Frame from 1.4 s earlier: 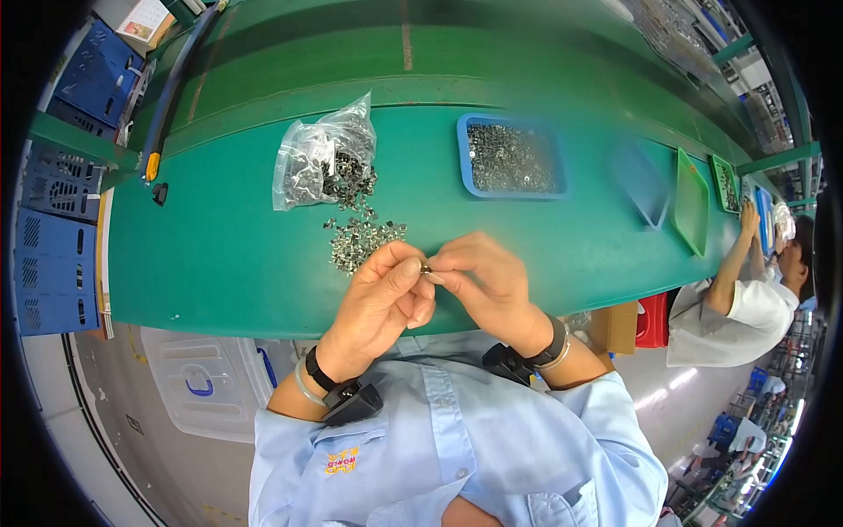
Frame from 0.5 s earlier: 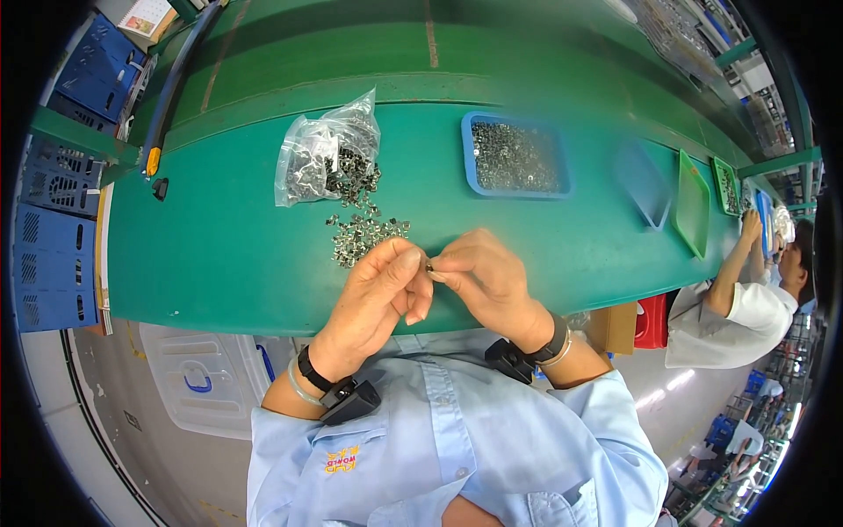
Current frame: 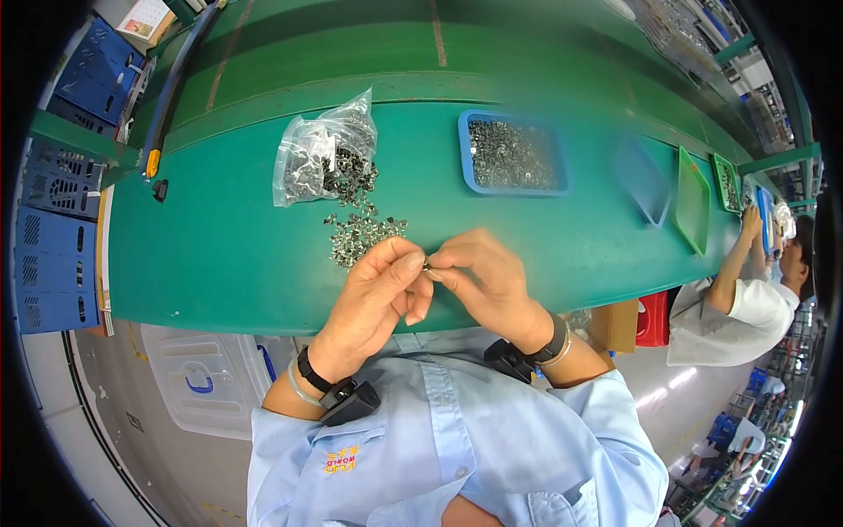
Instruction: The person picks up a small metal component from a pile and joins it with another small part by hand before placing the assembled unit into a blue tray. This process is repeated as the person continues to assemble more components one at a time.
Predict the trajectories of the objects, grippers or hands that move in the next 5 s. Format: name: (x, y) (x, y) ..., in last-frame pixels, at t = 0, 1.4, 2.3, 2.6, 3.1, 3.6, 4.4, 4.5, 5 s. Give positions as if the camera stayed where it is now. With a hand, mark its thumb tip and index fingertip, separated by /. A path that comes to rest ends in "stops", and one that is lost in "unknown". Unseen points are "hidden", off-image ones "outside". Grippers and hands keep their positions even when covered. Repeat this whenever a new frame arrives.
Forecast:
left hand: (410, 251)/(422, 264) (421, 253)/(429, 261) (426, 250)/(432, 263) (427, 249)/(430, 260) (426, 254)/(431, 261) (331, 235)/(342, 229) (407, 241)/(421, 243) (417, 240)/(432, 243) (419, 238)/(429, 248)
right hand: (433, 275)/(438, 261) (436, 269)/(440, 260) (446, 264)/(442, 259) (445, 262)/(443, 257) (439, 266)/(441, 259) (508, 166)/(506, 150) (434, 250)/(436, 232) (437, 256)/(439, 237) (445, 247)/(445, 232)

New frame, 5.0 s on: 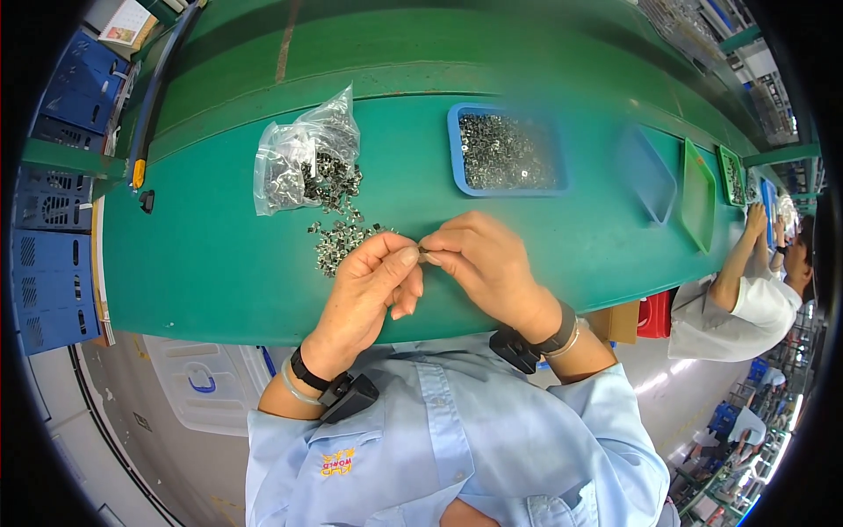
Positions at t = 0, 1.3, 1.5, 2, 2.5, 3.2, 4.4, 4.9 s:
small metal component: (421, 252) (410, 276) (412, 276) (410, 266) (417, 273) (421, 273) (424, 279) (426, 282)
left hand: (406, 249)/(417, 257) (396, 273)/(406, 288) (397, 275)/(409, 286) (400, 265)/(409, 267) (401, 268)/(410, 272) (405, 269)/(414, 273) (402, 268)/(414, 276) (410, 276)/(419, 280)
right hand: (434, 255)/(433, 241) (423, 284)/(419, 270) (424, 283)/(420, 269) (422, 273)/(422, 260) (423, 278)/(424, 268) (430, 281)/(433, 270) (431, 284)/(433, 275) (436, 289)/(433, 280)

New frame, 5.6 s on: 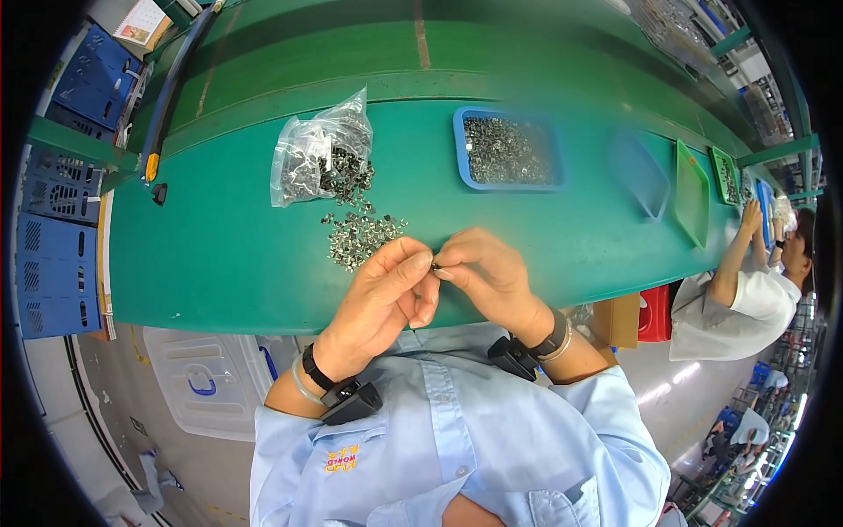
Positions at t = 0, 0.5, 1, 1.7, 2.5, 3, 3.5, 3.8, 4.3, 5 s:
small metal component: (435, 265) (438, 268) (432, 260) (434, 255) (436, 256) (440, 257) (435, 259) (435, 258) (441, 256) (431, 245)
right hand: (439, 271)/(441, 261) (439, 272)/(444, 261) (438, 267)/(442, 255) (440, 263)/(442, 250) (442, 265)/(446, 249) (446, 266)/(450, 253) (440, 267)/(448, 257) (439, 266)/(447, 256) (447, 261)/(450, 248) (438, 254)/(435, 238)

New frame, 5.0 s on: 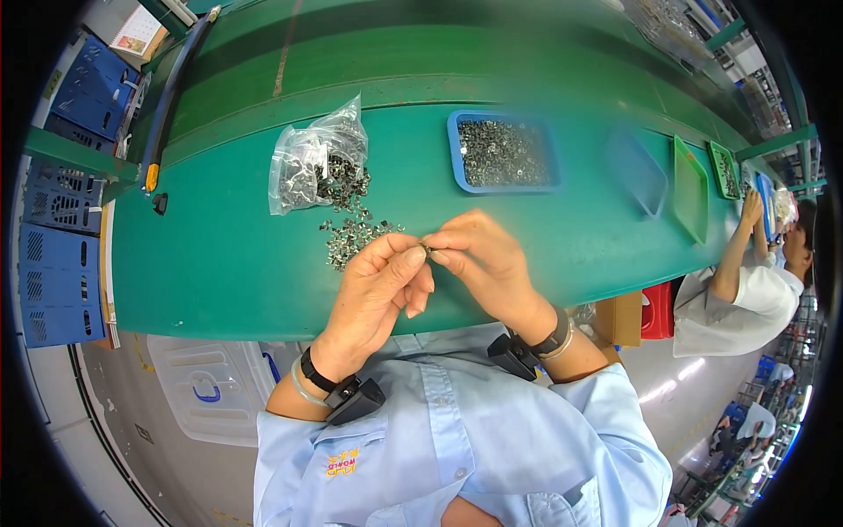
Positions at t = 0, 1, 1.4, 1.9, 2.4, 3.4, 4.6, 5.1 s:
left hand: (414, 249)/(424, 250) (413, 250)/(423, 251) (413, 249)/(421, 255) (417, 249)/(426, 255) (312, 254)/(326, 246) (403, 250)/(414, 249) (402, 253)/(420, 251) (401, 249)/(415, 257)
right hand: (435, 259)/(431, 242) (432, 261)/(425, 243) (433, 261)/(427, 241) (434, 264)/(427, 246) (469, 196)/(461, 182) (426, 260)/(427, 241) (429, 262)/(432, 246) (427, 262)/(427, 249)

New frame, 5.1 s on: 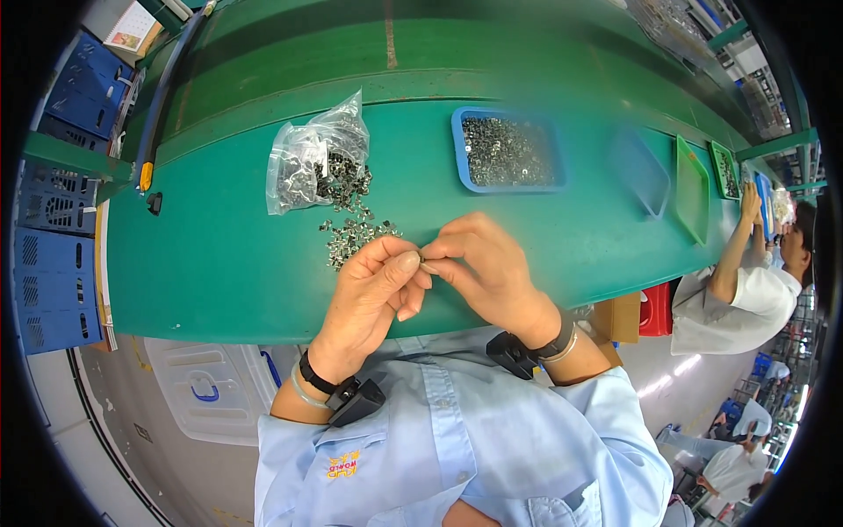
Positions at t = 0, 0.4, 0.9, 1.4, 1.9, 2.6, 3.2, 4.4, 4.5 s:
small metal component: (421, 258) (420, 258) (420, 259) (426, 257) (430, 273) (433, 266) hidden hidden hidden
left hand: (405, 252)/(419, 259) (403, 252)/(417, 257) (406, 254)/(411, 259) (412, 254)/(418, 257) (412, 265)/(420, 266) (411, 253)/(422, 265) (394, 241)/(408, 243) (410, 260)/(419, 260) (411, 260)/(421, 261)
right hand: (431, 265)/(433, 251) (430, 263)/(430, 251) (429, 265)/(431, 254) (434, 265)/(436, 255) (436, 276)/(438, 265) (437, 273)/(441, 263) (471, 216)/(472, 210) (432, 269)/(433, 256) (435, 271)/(435, 257)

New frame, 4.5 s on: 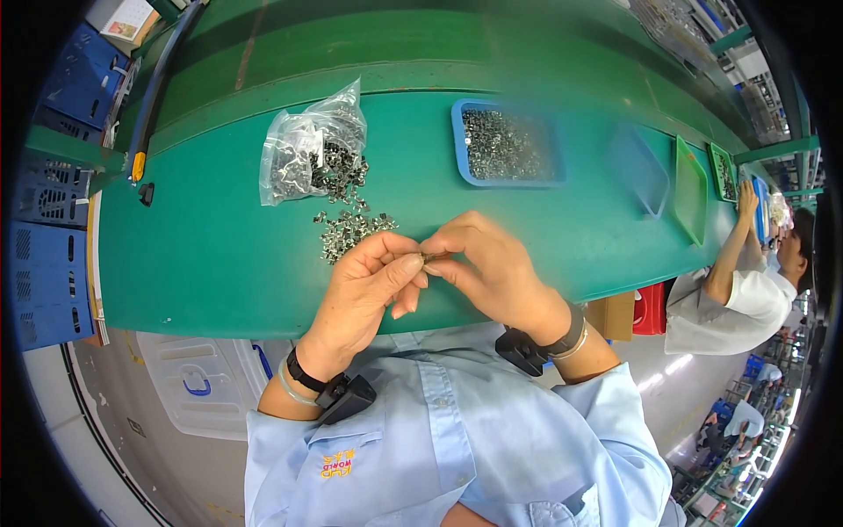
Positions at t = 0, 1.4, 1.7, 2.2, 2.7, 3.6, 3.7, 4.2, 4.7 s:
small metal component: (425, 257) (429, 258) (429, 254) (430, 260) (429, 260) (437, 268) (437, 271) (438, 259) (442, 262)
left hand: (409, 255)/(419, 255) (414, 249)/(427, 259) (411, 248)/(426, 255) (414, 254)/(426, 256) (413, 254)/(427, 257) (422, 260)/(430, 262) (421, 262)/(429, 266) (423, 252)/(431, 260) (427, 254)/(433, 258)
right hand: (434, 266)/(434, 251) (437, 266)/(439, 252) (438, 264)/(441, 249) (438, 266)/(440, 253) (437, 269)/(443, 255) (440, 273)/(448, 262) stops

